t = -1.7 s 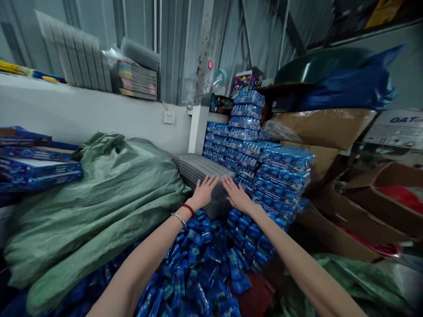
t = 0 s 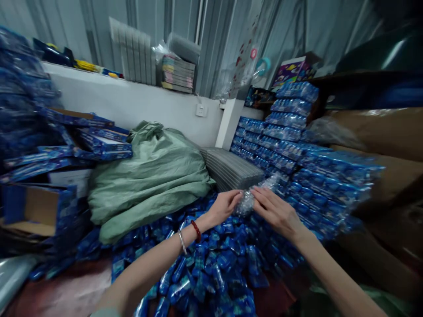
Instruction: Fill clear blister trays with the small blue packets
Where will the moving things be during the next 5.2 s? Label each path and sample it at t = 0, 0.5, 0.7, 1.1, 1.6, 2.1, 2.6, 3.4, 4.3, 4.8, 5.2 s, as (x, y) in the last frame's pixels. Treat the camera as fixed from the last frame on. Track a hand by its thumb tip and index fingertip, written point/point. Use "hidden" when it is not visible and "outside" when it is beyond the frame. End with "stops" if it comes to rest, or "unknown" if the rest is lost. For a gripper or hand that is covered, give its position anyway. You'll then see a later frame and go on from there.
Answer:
clear blister tray: (254, 195) (172, 246) outside outside outside outside stops
clear blister tray: (246, 202) (96, 286) outside outside outside stops
small blue packet: hidden hidden (111, 277) (111, 277) (111, 277) (106, 274) outside outside outside outside outside
small blue packet: hidden hidden hidden hidden outside (127, 310) outside outside outside outside outside
left hand: (242, 194)/(245, 194) outside/(51, 310) outside outside outside/(75, 308) (110, 284)/(108, 258) outside outside outside outside outside
right hand: (257, 203)/(247, 203) (197, 226)/(203, 227) (116, 311)/(122, 312) outside/(110, 312) outside outside/(129, 302) outside outside outside outside outside

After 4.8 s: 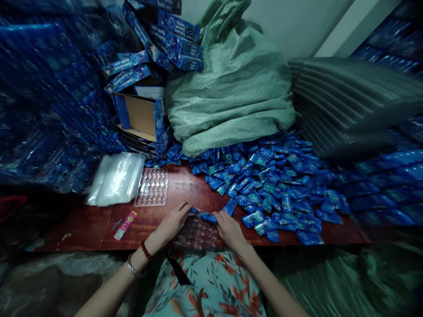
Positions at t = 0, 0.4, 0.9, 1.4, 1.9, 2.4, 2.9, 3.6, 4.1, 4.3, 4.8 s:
small blue packet: (194, 210) (195, 212) (194, 207) (193, 201) stops
small blue packet: (208, 217) (202, 213) (203, 207) (204, 201) stops
small blue packet: hidden hidden hidden hidden (219, 177) (206, 179) (185, 206) (191, 205) (195, 206) stops
small blue packet: hidden hidden hidden (228, 208) (229, 205) (231, 212) (203, 207) (207, 205) stops
small blue packet: hidden hidden hidden hidden hidden hidden hidden hidden (200, 172) (194, 172) (185, 218)
small blue packet: hidden hidden hidden hidden hidden hidden hidden hidden (230, 184) (231, 186) (209, 211)
left hand: (190, 211)/(195, 208) (187, 214)/(196, 210) (188, 212)/(198, 203) (160, 206)/(162, 200) (215, 187)/(219, 182) (204, 185)/(206, 181) (185, 209)/(187, 201) (191, 212)/(199, 204) (205, 173)/(199, 171) (194, 172)/(191, 172) (180, 222)/(180, 218)
right hand: (220, 221)/(212, 213) (213, 212)/(208, 211) (205, 207)/(201, 206) (238, 209)/(229, 204) (232, 210)/(224, 200) (234, 214)/(237, 204) (214, 212)/(199, 205) (210, 214)/(199, 203) (227, 186)/(231, 175) (231, 191)/(230, 181) (217, 215)/(207, 209)

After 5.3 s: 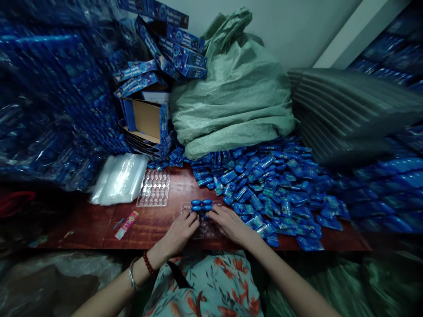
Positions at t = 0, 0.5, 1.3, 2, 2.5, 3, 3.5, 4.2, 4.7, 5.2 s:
small blue packet: hidden hidden (204, 180) (173, 212) (178, 217) (193, 220) (196, 214) stops
small blue packet: hidden hidden (216, 181) (214, 220) (209, 221) (206, 219) (207, 214) stops
small blue packet: hidden hidden hidden hidden hidden hidden hidden (169, 201) (191, 223) (197, 221)
small blue packet: hidden hidden hidden hidden hidden hidden hidden (228, 194) (211, 225) (206, 221)
left hand: (191, 225)/(200, 221) (189, 223)/(200, 216) (205, 184)/(204, 179) (170, 210)/(178, 200) (179, 217)/(178, 208) (193, 224)/(200, 219) (189, 194)/(191, 187) (168, 204)/(166, 202) (182, 230)/(191, 218) (191, 227)/(198, 222)
right hand: (217, 219)/(206, 218) (212, 217)/(205, 212) (213, 182)/(217, 174) (222, 223)/(218, 218) (215, 224)/(208, 218) (211, 225)/(202, 222) (216, 208)/(210, 199) (229, 197)/(224, 190) (215, 228)/(207, 221) (210, 228)/(200, 219)

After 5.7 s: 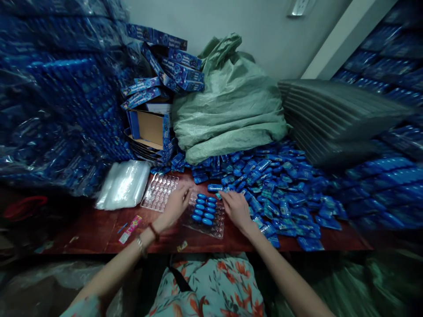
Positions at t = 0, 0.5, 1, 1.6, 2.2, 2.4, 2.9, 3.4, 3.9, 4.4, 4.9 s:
small blue packet: hidden (191, 184) (184, 230) (195, 229) (194, 227) (194, 228) (198, 224) (194, 226) stops
small blue packet: (215, 188) (223, 186) (210, 233) (208, 232) (209, 230) (207, 230) (204, 224) stops
small blue packet: hidden hidden hidden hidden hidden hidden hidden hidden (222, 180) (188, 179) (181, 194)
small blue packet: hidden hidden hidden hidden hidden hidden hidden hidden (228, 189) (223, 188) (224, 198)
left hand: (192, 193)/(194, 190) (189, 186)/(188, 184) (180, 231)/(180, 225) (184, 238)/(196, 228) (188, 235)/(200, 224) (188, 234)/(200, 224) (195, 234)/(202, 219) (214, 190)/(212, 188) (215, 191)/(221, 179) (191, 181)/(193, 177) (182, 196)/(184, 192)
right hand: (222, 198)/(217, 193) (222, 190)/(218, 179) (215, 238)/(212, 232) (218, 239)/(207, 228) (212, 236)/(202, 228) (209, 235)/(200, 229) (210, 238)/(204, 224) (230, 197)/(226, 185) (226, 196)/(225, 181) (229, 195)/(220, 185) (228, 196)/(227, 197)

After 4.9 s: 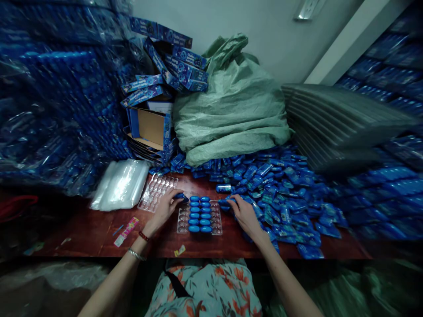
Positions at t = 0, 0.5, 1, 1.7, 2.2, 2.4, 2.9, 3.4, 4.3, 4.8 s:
small blue packet: (180, 196) (185, 199) (183, 201) (182, 201) (184, 200) stops
small blue packet: (225, 202) (217, 214) (214, 214) (216, 211) (210, 199) (212, 201) (217, 202) stops
small blue packet: hidden hidden hidden hidden hidden hidden hidden (197, 170) (177, 209) (188, 205)
small blue packet: hidden hidden hidden hidden hidden hidden (224, 188) (223, 183) (217, 209) (219, 208)
left hand: (181, 198)/(184, 194) (181, 202)/(187, 202) (175, 204)/(182, 204) (175, 204)/(183, 198) (177, 203)/(184, 202) (180, 205)/(187, 204) (183, 200)/(190, 193) (194, 178)/(197, 179) (173, 211)/(177, 208) (182, 214)/(192, 208)
right hand: (229, 199)/(227, 201) (220, 216)/(219, 214) (217, 215)/(215, 213) (217, 212)/(217, 207) (213, 200)/(211, 197) (215, 201)/(212, 201) (225, 197)/(219, 191) (226, 190)/(221, 182) (221, 211)/(217, 212) (223, 214)/(212, 210)

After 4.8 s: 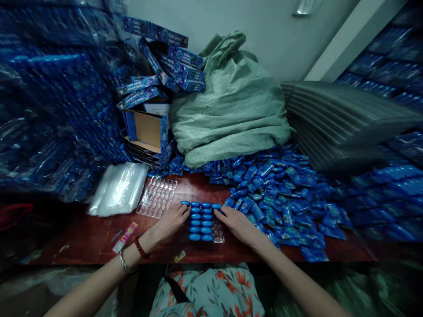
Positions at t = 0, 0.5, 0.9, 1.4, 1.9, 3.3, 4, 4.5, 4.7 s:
small blue packet: hidden hidden hidden (235, 194) (169, 219) (181, 215) stops
small blue packet: hidden hidden hidden (249, 192) (226, 218) (215, 213) stops
small blue packet: hidden hidden hidden hidden hidden (243, 220) (203, 239) (179, 224) (179, 223)
small blue packet: hidden hidden hidden hidden hidden hidden (239, 196) (237, 219) (226, 224)
left hand: (181, 218)/(191, 212) (179, 216)/(186, 209) (227, 212)/(226, 208) (235, 203)/(237, 196) (171, 223)/(172, 208) (225, 229)/(234, 222) (193, 245)/(197, 237) (171, 228)/(178, 221) (173, 231)/(182, 225)
right hand: (223, 217)/(212, 213) (222, 219)/(216, 207) (243, 209)/(234, 203) (255, 199)/(245, 195) (233, 222)/(230, 211) (257, 220)/(247, 211) (240, 207)/(233, 203) (243, 220)/(244, 208) (232, 229)/(230, 222)

